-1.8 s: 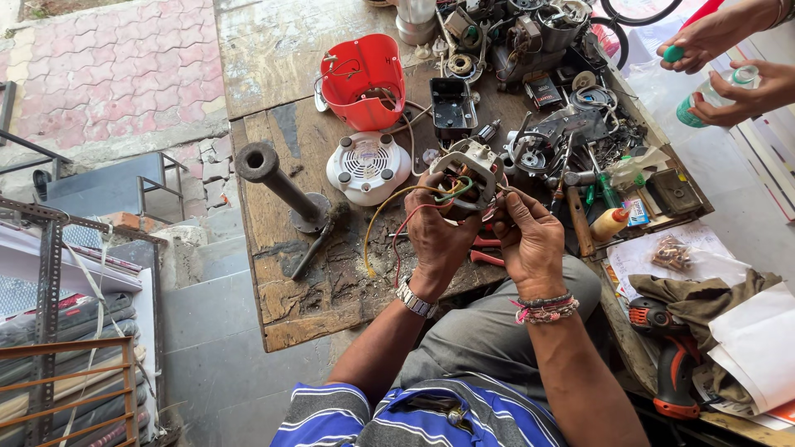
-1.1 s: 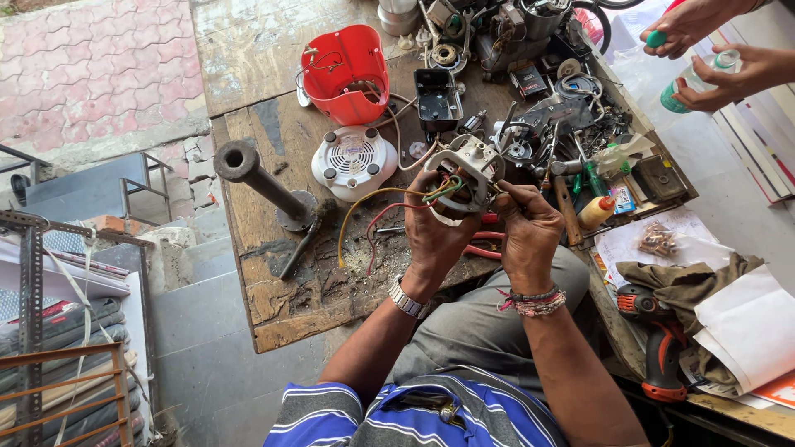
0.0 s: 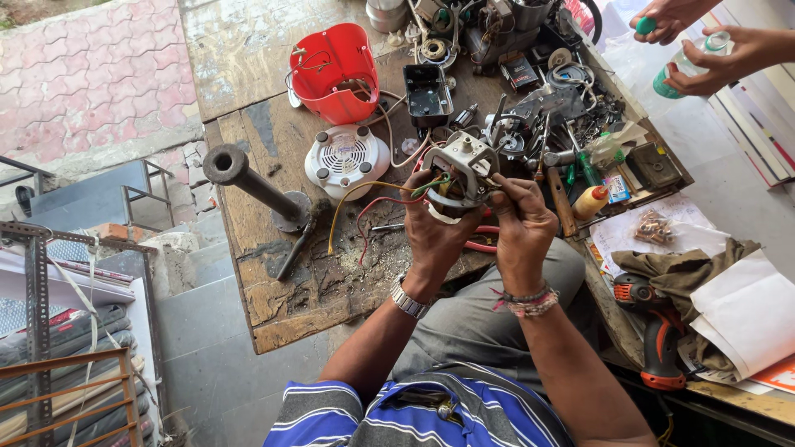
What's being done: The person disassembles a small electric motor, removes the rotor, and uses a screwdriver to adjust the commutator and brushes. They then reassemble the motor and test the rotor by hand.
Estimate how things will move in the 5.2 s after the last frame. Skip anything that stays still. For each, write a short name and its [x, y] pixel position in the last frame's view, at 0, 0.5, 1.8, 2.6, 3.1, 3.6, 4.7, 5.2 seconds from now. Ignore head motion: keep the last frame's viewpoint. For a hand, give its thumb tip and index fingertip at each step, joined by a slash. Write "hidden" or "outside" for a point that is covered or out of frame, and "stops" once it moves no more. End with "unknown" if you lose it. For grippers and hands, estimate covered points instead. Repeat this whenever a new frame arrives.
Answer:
small electric motor with white fan and wires: [461, 173] [484, 184] [455, 208] [415, 198] [384, 175] [350, 159] [332, 181] [355, 172]
left hand: [483, 206]/[430, 174] [508, 220]/[454, 182] [476, 252]/[436, 203] [437, 244]/[387, 193] [401, 223]/[360, 163] [365, 204]/[332, 147] [346, 217]/[319, 168] [367, 213]/[336, 160]
right hand: [491, 193]/[496, 176] [518, 205]/[521, 186] [479, 229]/[487, 216] [440, 229]/[438, 215] [403, 215]/[402, 198] [368, 198]/[362, 177] [346, 220]/[340, 196] [365, 209]/[363, 189]

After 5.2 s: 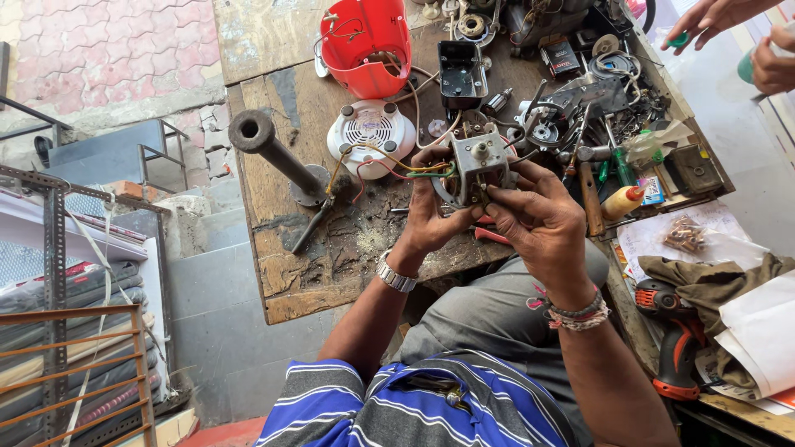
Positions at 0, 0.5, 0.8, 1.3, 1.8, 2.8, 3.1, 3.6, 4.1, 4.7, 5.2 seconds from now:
small electric motor with white fan and wires: [477, 168] [498, 143] [483, 140] [460, 140] [460, 167] [443, 209] [468, 193] [456, 154] [403, 24] outside outside
metal motor end bracket: [544, 125] [544, 125] [544, 125] [544, 125] [544, 125] [544, 125] [544, 125] [544, 125] [544, 125] [544, 125] [630, 21]
left hand: [479, 212]/[448, 151] [501, 181]/[472, 141] [472, 138]/[461, 123] [428, 140]/[456, 135] [422, 159]/[462, 154] [424, 185]/[444, 182] [451, 162]/[466, 166] [423, 126]/[454, 127] [325, 2]/[410, 3] outside outside
right hand: [491, 210]/[491, 188] [526, 173]/[535, 139] [517, 176]/[549, 137] [456, 200]/[509, 156] [456, 225]/[505, 187] [444, 173]/[444, 175] [474, 140]/[481, 144] [498, 106]/[498, 101] [629, 60]/[642, 29] outside outside

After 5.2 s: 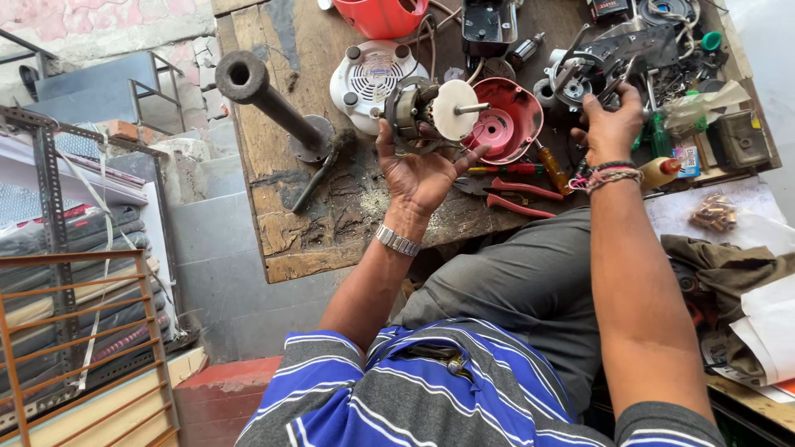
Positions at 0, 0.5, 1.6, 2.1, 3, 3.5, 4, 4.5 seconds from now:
small electric motor with white fan and wires: [430, 112] [359, 79] [509, 31] [463, 67] [465, 42] [512, 35] [520, 50] [512, 45]
metal motor end bracket: [575, 81] [574, 113] [465, 164] stops
left hand: [382, 124]/[422, 102] [312, 110]/[356, 65] [444, 53]/[520, 32] [412, 65]/[471, 43] [410, 41]/[454, 26] [450, 43]/[501, 36] [457, 52]/[508, 49] [448, 52]/[500, 46]
right hand: [587, 96]/[609, 85] [594, 151]/[614, 133] [587, 126]/[588, 124] [647, 116]/[657, 102] [772, 41]/[781, 25] [577, 43]/[593, 21] [555, 64]/[571, 34] [569, 59]/[587, 33]

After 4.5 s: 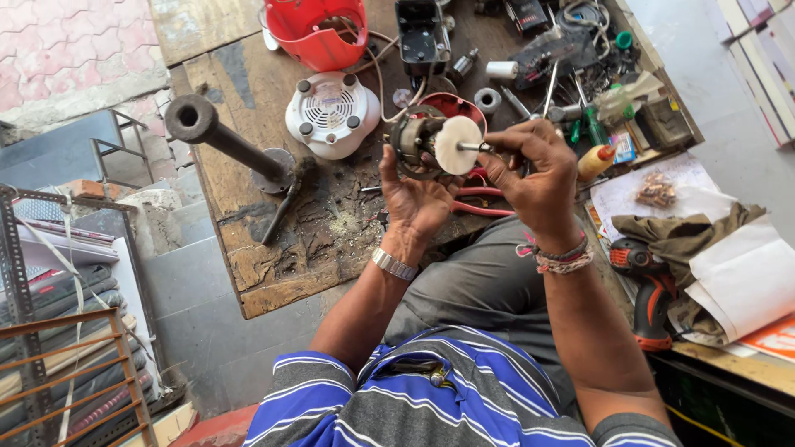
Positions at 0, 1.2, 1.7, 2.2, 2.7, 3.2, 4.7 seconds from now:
small electric motor with white fan and wires: [436, 143] [410, 114] [388, 121] [374, 111] [359, 94] [338, 79] [306, 76]
small hinged box of washers: [663, 124] [663, 103] [673, 96] [681, 29] stops
left hand: [385, 151]/[431, 134] [363, 113]/[418, 91] [345, 119]/[400, 103] [326, 110]/[386, 94] [307, 91]/[376, 76] [280, 75]/[360, 62] [237, 72]/[322, 60]
right hand: [480, 157]/[489, 138] [642, 132]/[674, 111] [675, 111]/[668, 106] [683, 111]/[647, 96] [660, 99]/[661, 97] [660, 101]/[665, 97] [675, 81]/[674, 84]

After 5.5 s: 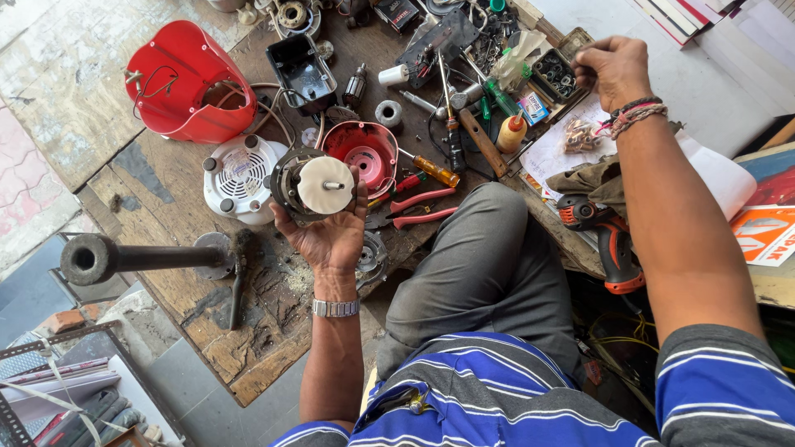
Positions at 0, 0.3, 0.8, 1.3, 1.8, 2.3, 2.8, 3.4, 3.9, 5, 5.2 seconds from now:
small electric motor with white fan and wires: [313, 184] [329, 172] [337, 162] [332, 164] [335, 161] [335, 157] [342, 149] [334, 153] [333, 155] [344, 147] [334, 155]
left hand: [273, 207]/[318, 166] [283, 197]/[319, 169] [287, 191]/[333, 155] [292, 188]/[338, 150] [291, 185]/[340, 143] [289, 182]/[336, 142] [285, 181]/[330, 141] [283, 180]/[335, 137] stops
right hand: [580, 52]/[582, 50] [464, 92]/[465, 89] [371, 163]/[368, 155] [377, 164]/[375, 152] [376, 166]/[372, 145] [377, 165]/[380, 142] [399, 152]/[392, 125] [391, 136]/[385, 123] [394, 154]/[379, 131] [389, 167]/[373, 117] [390, 162]/[377, 140]

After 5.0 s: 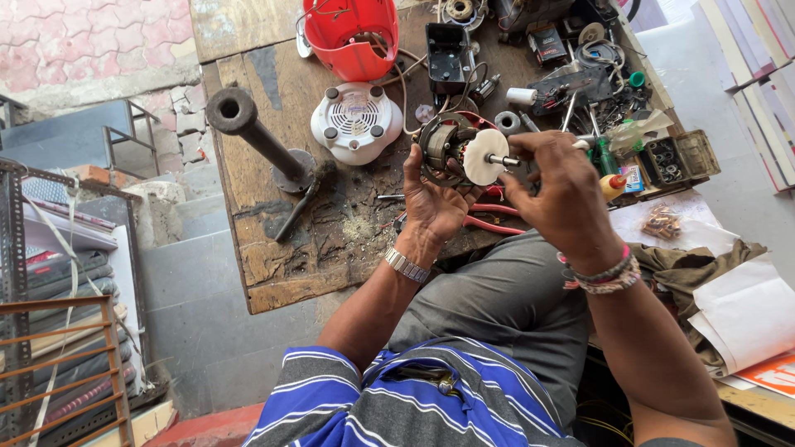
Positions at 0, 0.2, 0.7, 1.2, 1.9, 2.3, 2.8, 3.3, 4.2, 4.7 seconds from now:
small electric motor with white fan and wires: [461, 151] [462, 153] [464, 153] [429, 150] [452, 142] [450, 139] [447, 133] [461, 132] [480, 133] [479, 129]
left hand: [411, 150]/[453, 141] [412, 152]/[455, 141] [412, 147]/[455, 138] [392, 151]/[434, 138] [418, 140]/[455, 130] [415, 138]/[453, 129] [409, 131]/[448, 123] [416, 130]/[454, 120] [425, 134]/[464, 125] [426, 131]/[463, 123]
right hand: [503, 177]/[516, 142] [508, 174]/[509, 156] [495, 178]/[498, 152] [685, 164]/[689, 160] [657, 159]/[661, 155] [668, 157]/[670, 155] [679, 151]/[681, 147] [684, 107]/[681, 101] [533, 151]/[534, 128] [533, 148]/[533, 126]

